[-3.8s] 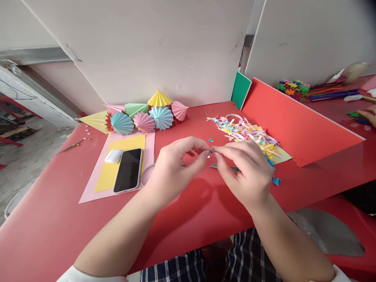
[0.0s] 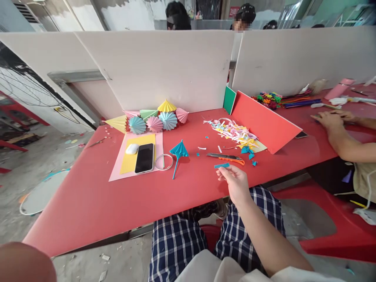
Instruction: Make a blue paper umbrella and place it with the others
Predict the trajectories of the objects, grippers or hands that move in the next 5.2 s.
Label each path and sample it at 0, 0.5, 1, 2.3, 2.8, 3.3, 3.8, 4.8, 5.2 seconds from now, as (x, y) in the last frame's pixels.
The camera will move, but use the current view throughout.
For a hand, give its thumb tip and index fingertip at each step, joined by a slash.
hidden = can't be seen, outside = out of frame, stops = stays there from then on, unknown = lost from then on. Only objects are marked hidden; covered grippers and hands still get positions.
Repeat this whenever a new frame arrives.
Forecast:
blue paper umbrella: (179, 152) (179, 152) (179, 152) (179, 152) (179, 152) (194, 153) (198, 159) (186, 159) (185, 147)
small blue paper strip: (222, 166) (222, 177) (229, 178) (236, 203) (221, 170) (203, 172) (199, 177) (195, 177) (207, 166)
right hand: (220, 168)/(218, 170) (222, 180)/(220, 182) (227, 180)/(226, 183) (224, 203)/(222, 205) (219, 172)/(217, 174) (201, 174)/(198, 173) (198, 180)/(196, 181) (194, 178)/(192, 179) (202, 171)/(200, 169)

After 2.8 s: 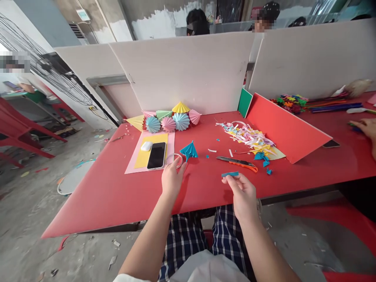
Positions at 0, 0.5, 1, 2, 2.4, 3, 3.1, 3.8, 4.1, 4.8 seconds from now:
blue paper umbrella: (189, 152) (203, 154) (207, 160) (195, 160) (194, 147) (194, 148) (195, 147) (201, 149) (200, 151) (199, 152)
small blue paper strip: (230, 174) (212, 174) (207, 178) (203, 178) (215, 168) (205, 174) (206, 175) (214, 173) stops
left hand: (185, 163)/(181, 159) (203, 172)/(204, 180) (207, 190)/(211, 196) (196, 143)/(196, 150) (199, 128)/(200, 128) (199, 125)/(201, 124) (197, 122)/(202, 124) (193, 129)/(204, 136) (195, 129)/(197, 141) (203, 141)/(204, 135)
right hand: (228, 176)/(226, 178) (209, 176)/(206, 174) (206, 181)/(203, 182) (202, 179)/(200, 180) (210, 172)/(208, 170) (204, 178)/(200, 171) (204, 177)/(200, 172) (209, 176)/(207, 180) stops

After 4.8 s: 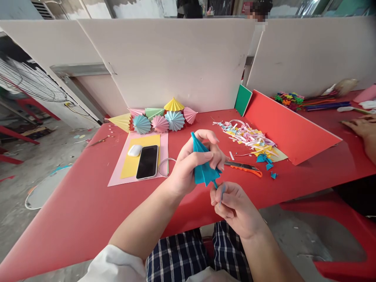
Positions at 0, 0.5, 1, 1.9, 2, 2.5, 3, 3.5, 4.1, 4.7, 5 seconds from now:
blue paper umbrella: (205, 166) (205, 165) (204, 164) (195, 161) (193, 160) (192, 162) (194, 161) (194, 161) (198, 162) stops
small blue paper strip: (223, 192) (221, 191) (216, 191) (223, 178) (223, 174) (214, 170) stops
left hand: (213, 154)/(215, 145) (203, 131)/(210, 151) (211, 136)/(207, 153) (193, 123)/(191, 148) (190, 122)/(188, 148) (190, 121)/(186, 148) (193, 123)/(188, 148) (194, 123)/(189, 148) (197, 127)/(194, 150) (202, 130)/(197, 151) (202, 130)/(198, 151)
right hand: (220, 195)/(218, 201) (218, 194)/(216, 199) (215, 192)/(213, 198) (218, 181)/(218, 184) (219, 177)/(220, 181) (210, 175)/(207, 173) (210, 176)/(207, 178) (211, 175)/(206, 178) (207, 179)/(205, 175) (206, 178)/(203, 171) (206, 177)/(202, 170)

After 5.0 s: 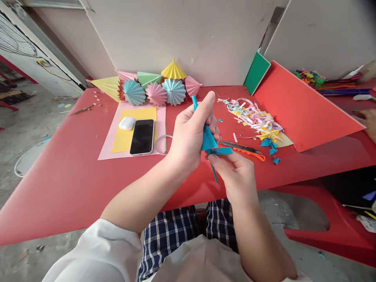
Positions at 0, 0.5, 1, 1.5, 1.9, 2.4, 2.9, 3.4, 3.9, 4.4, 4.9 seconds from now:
blue paper umbrella: (207, 139) (210, 141) (209, 140) (208, 139) (208, 139) (207, 139) (207, 139) (207, 139) (213, 133) (213, 111) (188, 102)
small blue paper strip: (222, 151) (222, 153) (221, 151) (221, 150) (221, 152) (220, 154) (218, 154) (216, 156) (223, 150) (225, 129) (199, 121)
left hand: (215, 93)/(206, 123) (220, 97)/(210, 125) (216, 97)/(208, 125) (214, 96)/(207, 125) (213, 96)/(207, 125) (212, 95)/(205, 123) (211, 94)/(205, 123) (213, 94)/(209, 122) (217, 92)/(218, 117) (205, 132)/(210, 133) (190, 120)/(191, 124)
right hand: (210, 156)/(207, 149) (209, 155)/(207, 151) (209, 155)/(206, 150) (210, 155)/(209, 148) (210, 155)/(211, 148) (210, 156)/(210, 151) (208, 158)/(214, 149) (208, 158)/(213, 155) (214, 151)/(218, 151) (215, 131)/(216, 132) (193, 126)/(195, 123)

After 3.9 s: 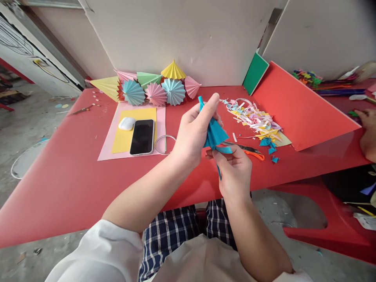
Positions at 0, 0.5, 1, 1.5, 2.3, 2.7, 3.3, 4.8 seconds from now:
blue paper umbrella: (214, 133) (213, 111) (189, 102) (209, 123) (213, 128) (191, 113) stops
small blue paper strip: (224, 150) (225, 129) (200, 120) (210, 140) (214, 142) (196, 128) stops
left hand: (218, 92)/(220, 117) (206, 132)/(211, 132) (191, 120)/(192, 124) (203, 133)/(204, 139) (208, 139)/(208, 140) (190, 127)/(190, 128) stops
right hand: (215, 151)/(219, 150) (216, 131)/(217, 132) (194, 126)/(196, 123) (219, 103)/(204, 102) (214, 107)/(209, 113) (211, 114)/(202, 121) (194, 128)/(192, 128) (194, 128)/(192, 126)

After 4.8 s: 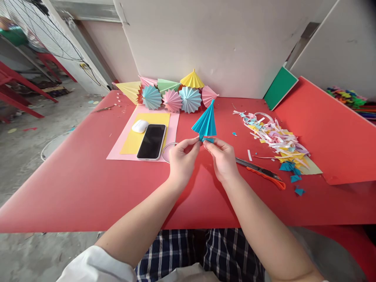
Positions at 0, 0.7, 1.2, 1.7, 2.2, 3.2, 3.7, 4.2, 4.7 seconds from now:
right hand: (206, 141)/(204, 139) (204, 143)/(202, 144) (203, 143)/(202, 138) (208, 140)/(205, 138) (205, 142)/(203, 142) stops

